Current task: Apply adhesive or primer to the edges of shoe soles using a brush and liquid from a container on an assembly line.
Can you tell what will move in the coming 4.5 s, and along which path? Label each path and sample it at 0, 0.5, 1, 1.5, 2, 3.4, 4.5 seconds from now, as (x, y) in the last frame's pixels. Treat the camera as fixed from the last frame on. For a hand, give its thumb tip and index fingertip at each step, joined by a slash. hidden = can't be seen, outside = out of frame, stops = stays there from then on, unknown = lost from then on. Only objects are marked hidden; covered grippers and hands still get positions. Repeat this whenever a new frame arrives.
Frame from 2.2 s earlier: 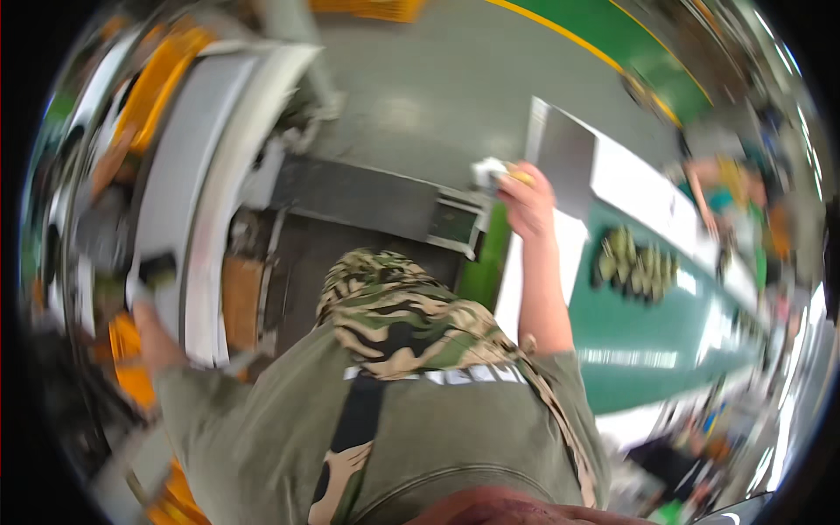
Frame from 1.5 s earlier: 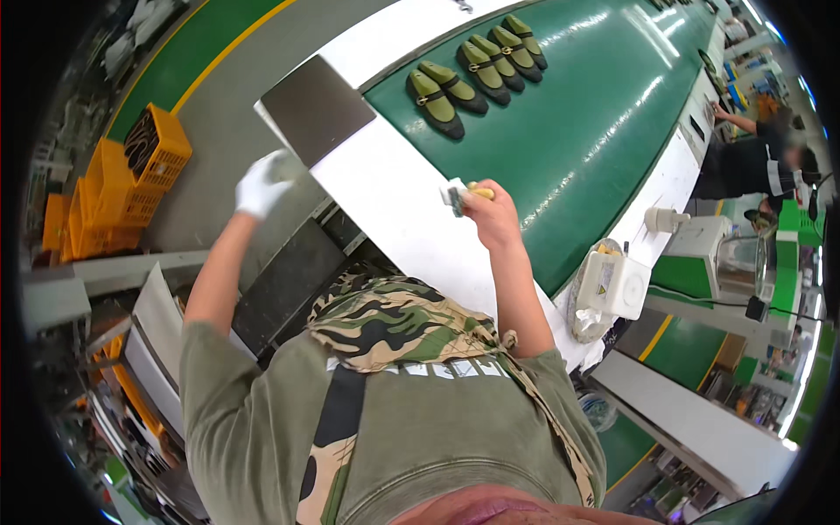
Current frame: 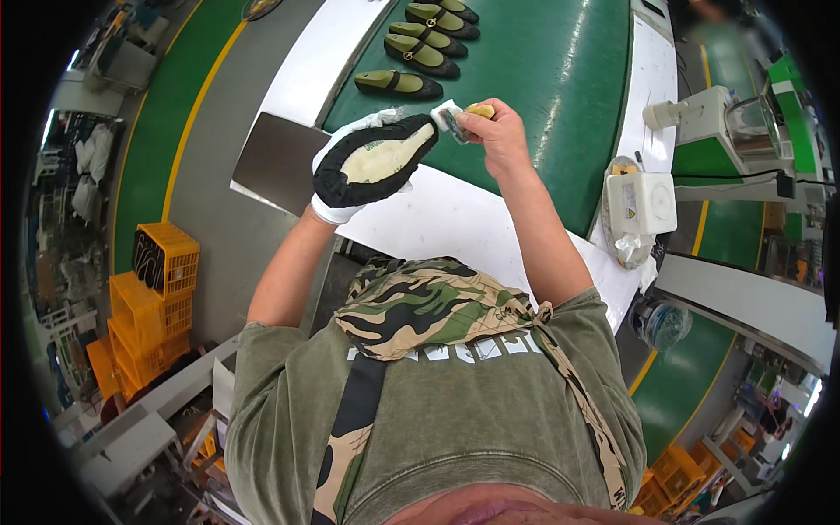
yellow-handled brush with white pad: (465, 115) (455, 169) (402, 195) (320, 305) (256, 344) (352, 247) (543, 186)
black dotted shoe on green last: (375, 160) (415, 213) (401, 250) (306, 350) (266, 390) (323, 507) (323, 507)
left hand: (404, 164)/(418, 136) (443, 211)/(416, 164) (432, 275)/(407, 229) (293, 332)/(312, 289) (255, 372)/(268, 338) (289, 492)/(296, 498) (388, 110)/(387, 97)
right hand: (459, 114)/(471, 111) (450, 169)/(460, 156) (399, 204)/(410, 180) (320, 308)/(319, 286) (262, 351)/(258, 335) (353, 251)/(355, 236) (546, 178)/(550, 183)

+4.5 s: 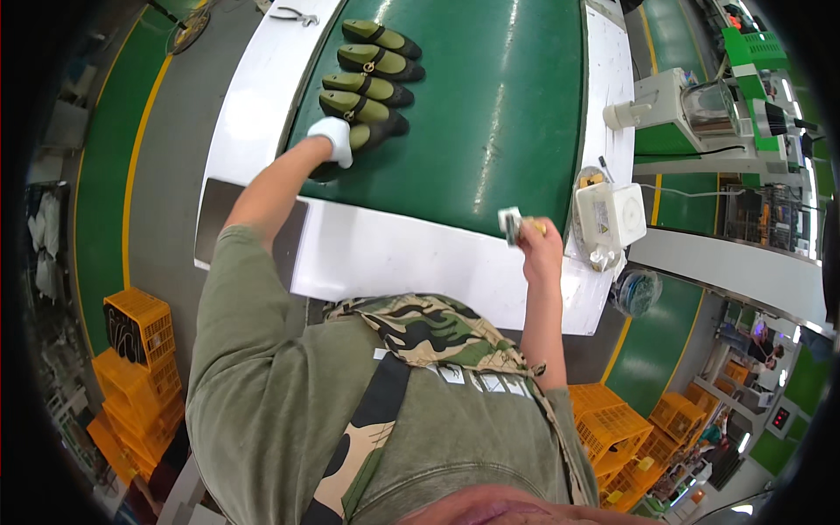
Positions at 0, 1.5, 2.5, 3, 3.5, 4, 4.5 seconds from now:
yellow-handled brush with white pad: (522, 227) (463, 270) (411, 318) (347, 333) (357, 383) (372, 399) (334, 327)
black dotted shoe on green last: (367, 131) (425, 309) (421, 388) (388, 417) (343, 415) (327, 421) (289, 519)
left hand: (345, 158)/(341, 141) (425, 281)/(404, 251) (435, 392)/(395, 313) (386, 414)/(377, 346) (326, 402)/(331, 365) (312, 404)/(316, 380) outside/(268, 521)
right hand: (525, 219)/(529, 223) (458, 270)/(466, 257) (408, 325)/(427, 310) (356, 340)/(365, 327) (362, 385)/(363, 374) (379, 398)/(370, 391) (334, 327)/(333, 317)

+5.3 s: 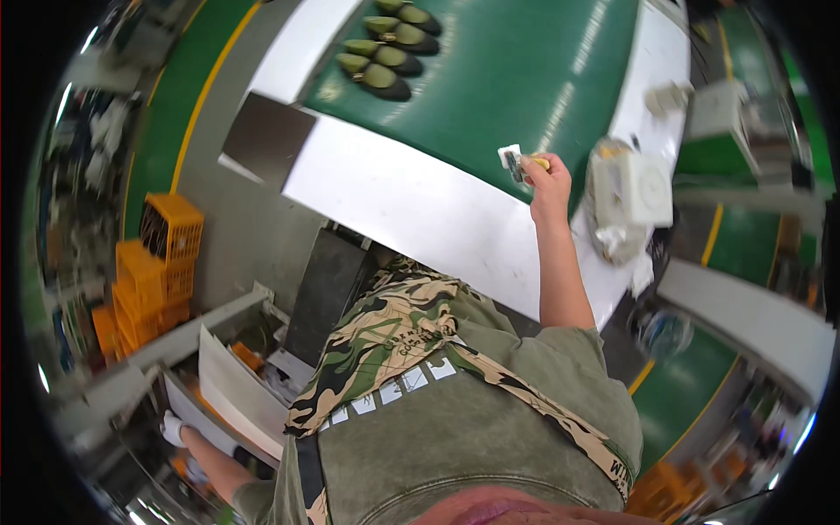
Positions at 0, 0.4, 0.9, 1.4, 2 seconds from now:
yellow-handled brush with white pad: (524, 161) (617, 244) (630, 244) stops
left hand: (167, 405)/(170, 413) (282, 225)/(271, 202) (326, 234)/(319, 213) (325, 226)/(319, 206) (347, 148)/(346, 125)
right hand: (522, 157)/(526, 158) (619, 247)/(621, 246) (630, 247)/(633, 247) stops

